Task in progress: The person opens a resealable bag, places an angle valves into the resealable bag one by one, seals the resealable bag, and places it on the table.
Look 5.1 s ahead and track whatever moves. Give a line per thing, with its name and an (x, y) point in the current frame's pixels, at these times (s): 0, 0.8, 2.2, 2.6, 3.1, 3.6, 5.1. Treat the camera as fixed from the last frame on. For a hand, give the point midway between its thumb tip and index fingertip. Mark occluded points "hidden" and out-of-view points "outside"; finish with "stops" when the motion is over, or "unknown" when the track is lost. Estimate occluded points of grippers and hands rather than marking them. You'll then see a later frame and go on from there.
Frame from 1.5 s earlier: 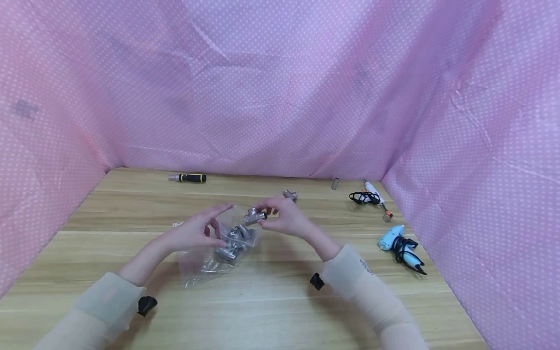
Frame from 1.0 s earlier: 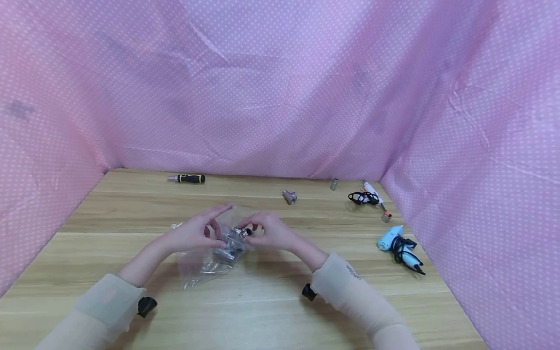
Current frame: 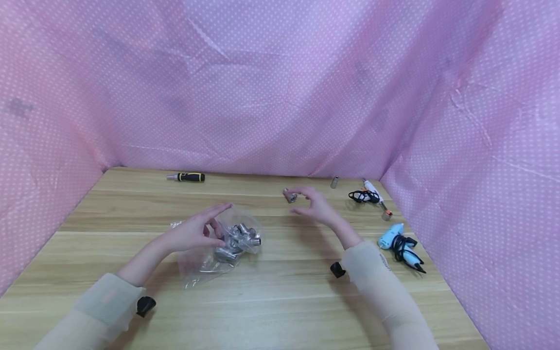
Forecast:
silver angle valve: (290, 195) (291, 194) (288, 191) (271, 201) (247, 218) (238, 228) hidden
right hand: (287, 201) (284, 196) (282, 193) (266, 204) (243, 222) (232, 230) (262, 244)

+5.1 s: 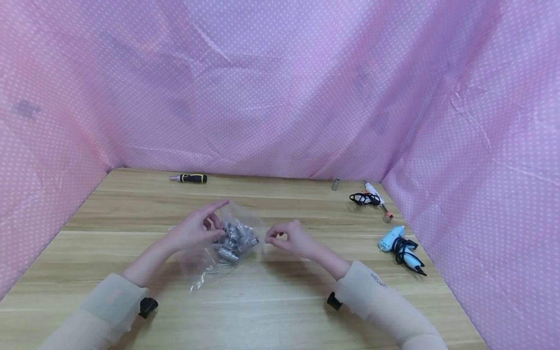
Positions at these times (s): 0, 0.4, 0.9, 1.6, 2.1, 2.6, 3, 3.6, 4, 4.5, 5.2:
clear resealable plastic bag: (224, 245) (236, 235) (260, 216) (274, 222) (278, 222) (279, 221) (277, 226) stops
left hand: (222, 218) (217, 206) (221, 194) (235, 194) (246, 189) (244, 196) (251, 199) stops
right hand: (263, 244) (275, 222) (294, 188) (309, 197) (322, 187) (319, 184) (270, 194) (255, 200) (255, 200) (260, 199) (261, 201)

